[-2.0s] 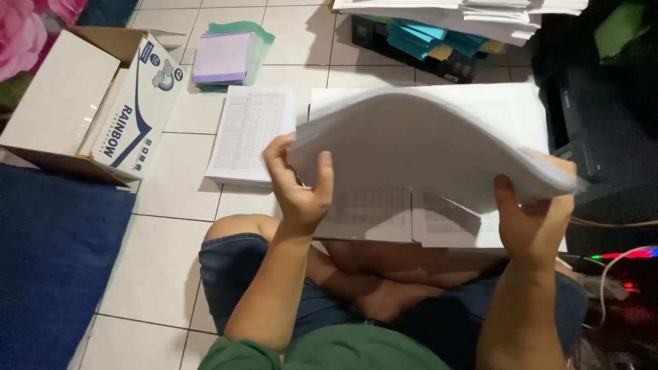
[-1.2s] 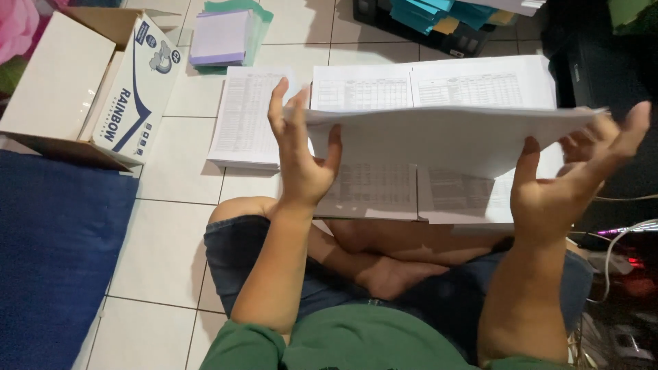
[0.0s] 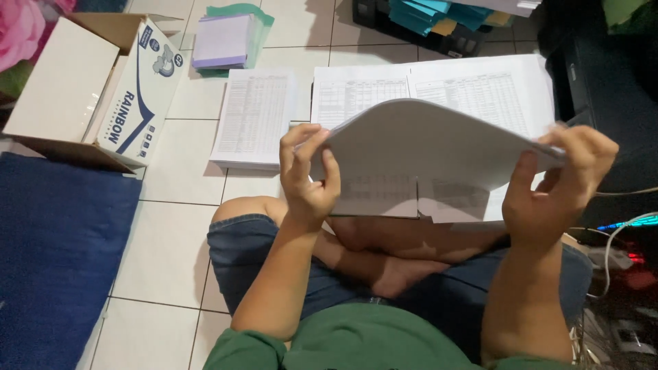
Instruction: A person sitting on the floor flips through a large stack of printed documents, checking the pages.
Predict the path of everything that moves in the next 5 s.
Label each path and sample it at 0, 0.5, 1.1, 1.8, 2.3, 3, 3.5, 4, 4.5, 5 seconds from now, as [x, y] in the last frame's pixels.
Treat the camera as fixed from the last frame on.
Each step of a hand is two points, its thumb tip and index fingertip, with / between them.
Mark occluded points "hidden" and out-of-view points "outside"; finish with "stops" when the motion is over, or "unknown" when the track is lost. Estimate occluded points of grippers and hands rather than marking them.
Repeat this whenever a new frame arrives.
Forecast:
sheaf of printed pages: [427, 142] [427, 145] [427, 136] [402, 124] [342, 105] [439, 92] [452, 114] [448, 79] [237, 91] [245, 103]
left hand: [324, 148]/[326, 133] [320, 145]/[321, 129] [318, 143]/[315, 138] [256, 157]/[298, 113] [322, 136]/[307, 105] [378, 163]/[387, 135] [383, 138]/[371, 115] [358, 146]/[364, 135] [190, 101]/[192, 89] [207, 139]/[212, 135]
right hand: [535, 147]/[546, 131] [532, 140]/[535, 114] [521, 147]/[530, 116] [427, 225]/[416, 203] [445, 217]/[466, 139] [482, 162]/[501, 115] [476, 149]/[477, 132] [460, 145]/[473, 132] [266, 95]/[262, 88] [273, 119]/[273, 116]

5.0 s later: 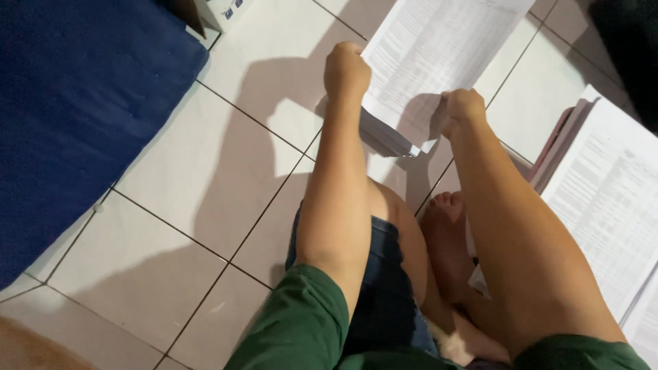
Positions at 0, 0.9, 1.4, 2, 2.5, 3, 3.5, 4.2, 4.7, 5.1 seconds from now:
sheaf of printed pages: [437, 57] [420, 68] stops
wide double stack of printed documents: [612, 226] [612, 226] [612, 226] [612, 226] [599, 234] [619, 192] [633, 182] [647, 191] [656, 200] outside
left hand: [348, 69]/[359, 68] [343, 84]/[342, 69] [355, 59]/[349, 66] [416, 56]/[415, 38] [560, 276]/[495, 214] [559, 213]/[515, 181] [569, 189]/[523, 159] [583, 194]/[540, 163] [568, 183]/[531, 155] [571, 189]/[528, 159]
right hand: [452, 100]/[448, 93] [445, 114]/[453, 109] [449, 99]/[454, 104] [561, 143]/[541, 108] outside outside outside outside outside outside

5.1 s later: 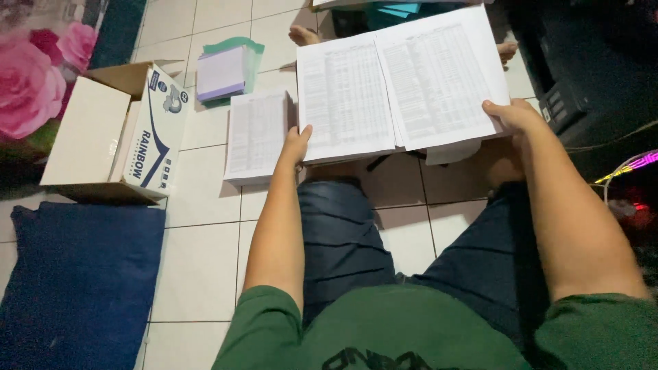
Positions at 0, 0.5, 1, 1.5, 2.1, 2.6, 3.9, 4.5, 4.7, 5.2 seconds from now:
wide double stack of printed documents: [396, 87] [397, 173] [399, 166] [399, 166] [399, 166] [402, 165] [397, 157] [395, 163] [393, 164] [389, 164]
left hand: [310, 126]/[300, 129] [301, 211]/[300, 207] [293, 309]/[277, 291] [293, 313]/[285, 293] [276, 304]/[270, 291] [308, 228]/[308, 218] [392, 239]/[384, 244] [427, 251]/[426, 207] [428, 247]/[424, 210] [413, 228]/[421, 224]
right hand: [482, 105]/[500, 109] [498, 204]/[517, 196] [550, 254]/[538, 252] [563, 238]/[551, 235] [585, 236]/[576, 232] [551, 164]/[544, 158] [525, 185]/[523, 174] [521, 182]/[518, 172] stops

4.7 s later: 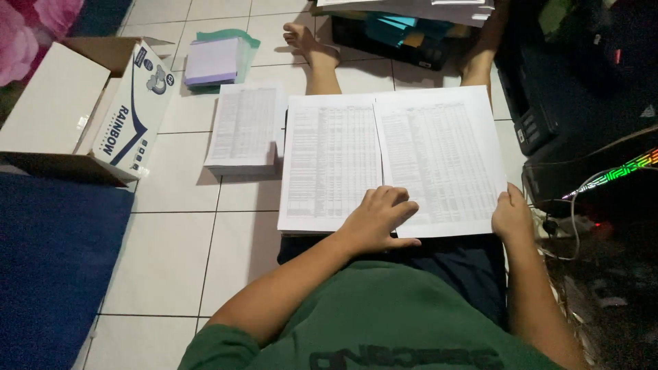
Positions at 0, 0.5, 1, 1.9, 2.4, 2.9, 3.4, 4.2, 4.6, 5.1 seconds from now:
thin bunch of printed sheets: hidden [439, 164] [437, 162] [422, 162] [327, 154] [326, 161] [485, 127] [427, 156] [421, 151] [334, 140]
left hand: [418, 245]/[416, 208] [403, 227]/[412, 223] [399, 222]/[407, 220] [324, 240]/[314, 211] [305, 240]/[300, 233] [306, 224]/[304, 226] [425, 224]/[410, 211] [397, 228]/[396, 223] [390, 204]/[387, 196] [312, 235]/[306, 221]
right hand: [505, 192]/[502, 185] [504, 190]/[502, 184] [441, 232]/[441, 196] [453, 210]/[439, 189] [338, 203]/[326, 189] [313, 229]/[317, 207] [538, 142]/[555, 129] [455, 221]/[427, 196] [451, 212]/[429, 189] [349, 183]/[333, 171]

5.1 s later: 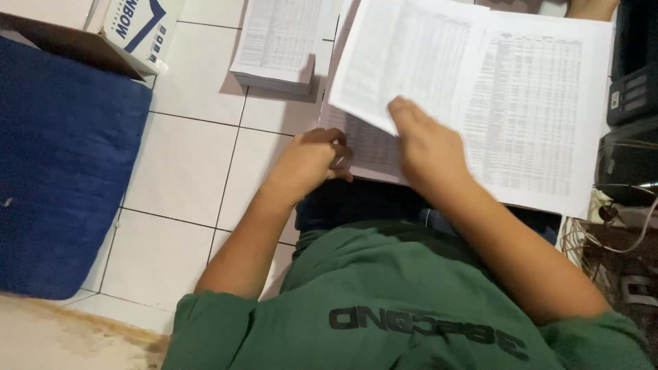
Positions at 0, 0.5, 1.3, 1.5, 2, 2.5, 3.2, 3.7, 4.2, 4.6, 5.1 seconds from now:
thin bunch of printed sheets: [406, 67] [384, 93] [518, 107] [519, 108] [531, 66] [392, 85] [603, 79] [509, 106] [522, 54] [388, 78] [400, 80]
left hand: [348, 177]/[345, 160] [381, 129]/[382, 115] [465, 199]/[449, 191] [459, 185]/[449, 191] [375, 152]/[370, 126] [337, 167]/[336, 162] [475, 187]/[468, 166] [458, 177]/[455, 188] [366, 168]/[357, 143] [345, 174]/[340, 159] [382, 120]/[391, 95]
right hand: [411, 128]/[394, 108] [401, 129]/[402, 124] [528, 194]/[501, 161] [519, 196]/[499, 161] [544, 135]/[536, 127] [380, 155]/[373, 134] outside [511, 197]/[495, 158] [541, 107]/[536, 97] [389, 148]/[378, 140] [432, 121]/[425, 120]

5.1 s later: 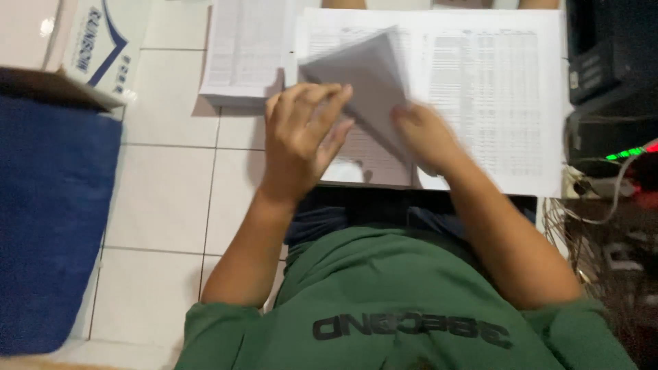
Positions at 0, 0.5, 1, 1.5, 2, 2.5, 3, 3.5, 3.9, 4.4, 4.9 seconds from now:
thin bunch of printed sheets: [365, 82] [531, 63] [482, 94] [483, 97] [481, 99] [480, 89] stops
left hand: [351, 124]/[356, 99] [455, 188]/[440, 173] [433, 175]/[429, 182] [429, 177]/[430, 182] [432, 178]/[432, 181] [431, 186]/[430, 184] [452, 190]/[450, 181] [447, 189]/[441, 183] [443, 184]/[438, 183] [408, 168]/[419, 161] [415, 167]/[416, 170]
right hand: [402, 118]/[396, 118] [546, 130]/[540, 103] [503, 179]/[474, 151] [498, 191]/[472, 153] [497, 191]/[471, 154] [494, 176]/[471, 151] [491, 178]/[469, 154] [489, 178]/[467, 154] [487, 177]/[468, 155] [490, 176]/[471, 153] [499, 184]/[471, 152]

